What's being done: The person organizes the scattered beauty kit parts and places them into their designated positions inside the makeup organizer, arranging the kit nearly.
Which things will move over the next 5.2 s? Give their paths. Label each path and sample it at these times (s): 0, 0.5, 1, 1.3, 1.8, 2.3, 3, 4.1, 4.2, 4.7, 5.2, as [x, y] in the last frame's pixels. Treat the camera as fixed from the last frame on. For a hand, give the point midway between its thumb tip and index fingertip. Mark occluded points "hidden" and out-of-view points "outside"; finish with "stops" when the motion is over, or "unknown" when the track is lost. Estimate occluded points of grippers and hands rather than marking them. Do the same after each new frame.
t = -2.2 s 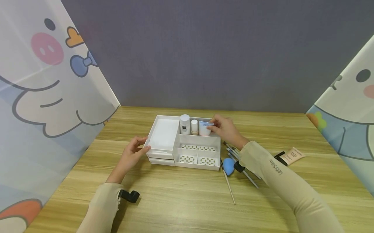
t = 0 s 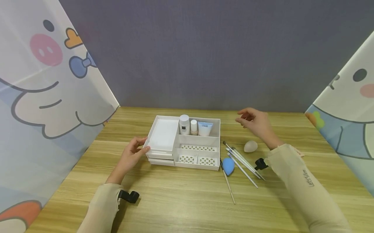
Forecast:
beige BB cream tube with black cap: [299, 153] [299, 153] [299, 153] [299, 153] [299, 153] [285, 158] [285, 157] [286, 151] [285, 151] [282, 144] [273, 136]
right hand: [239, 117] [259, 119] [279, 123] [288, 130] [299, 141] [302, 153] [296, 153] [297, 143] [297, 142] [294, 134] [290, 124]

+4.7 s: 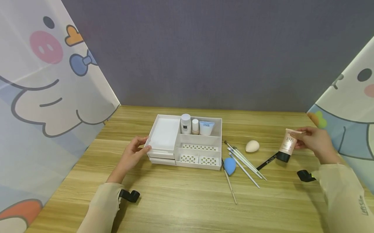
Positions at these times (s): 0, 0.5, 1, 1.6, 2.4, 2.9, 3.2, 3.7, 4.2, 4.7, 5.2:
beige BB cream tube with black cap: [288, 145] [281, 137] [269, 133] [258, 132] [238, 130] [229, 128] [226, 126] [220, 126] [218, 127] stops
right hand: [297, 134] [293, 124] [281, 121] [269, 120] [250, 122] [241, 122] [236, 122] [228, 124] [225, 124] [221, 126] [219, 129]

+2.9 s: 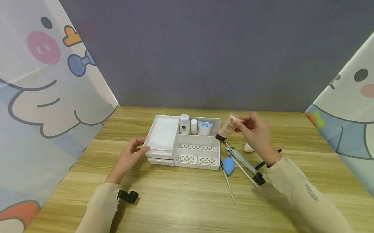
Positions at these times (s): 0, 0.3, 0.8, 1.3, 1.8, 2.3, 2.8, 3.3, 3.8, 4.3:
beige BB cream tube with black cap: [227, 128] [224, 126] [219, 126] [216, 127] [215, 128] stops
right hand: [239, 122] [235, 122] [227, 124] [223, 124] [220, 126] [218, 129] [217, 131] [217, 131] [222, 129] [233, 129]

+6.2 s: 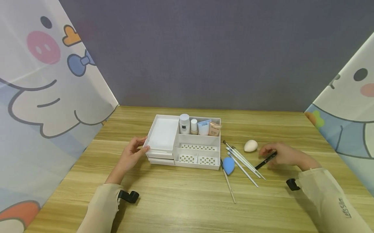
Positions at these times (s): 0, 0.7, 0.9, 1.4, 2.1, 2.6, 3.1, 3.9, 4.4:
black makeup pencil: [267, 160] [272, 162] [274, 164] [274, 163] [276, 161] [269, 156] [259, 151] [238, 146] [230, 145]
right hand: [267, 165] [268, 166] [268, 166] [268, 165] [268, 161] [261, 153] [250, 148] [229, 146] [219, 145]

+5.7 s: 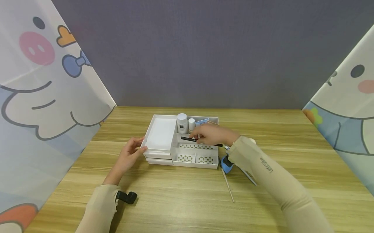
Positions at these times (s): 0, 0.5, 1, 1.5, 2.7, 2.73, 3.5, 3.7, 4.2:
black makeup pencil: [202, 141] [196, 141] [190, 143] [191, 147] stops
right hand: [192, 142] [187, 142] [188, 146] [190, 148] [195, 144] [195, 144] [207, 142] [213, 142] [229, 141]

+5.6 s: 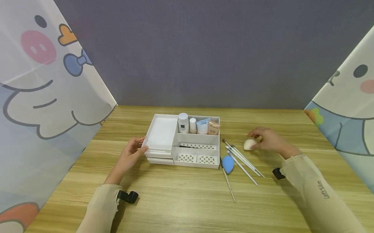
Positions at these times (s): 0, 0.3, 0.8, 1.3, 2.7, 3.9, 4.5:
cream egg-shaped makeup sponge: [250, 144] [250, 144] [250, 143] [249, 143] [242, 137] [220, 145] [210, 149]
right hand: [252, 145] [251, 147] [251, 147] [250, 146] [245, 140] [221, 149] [209, 154]

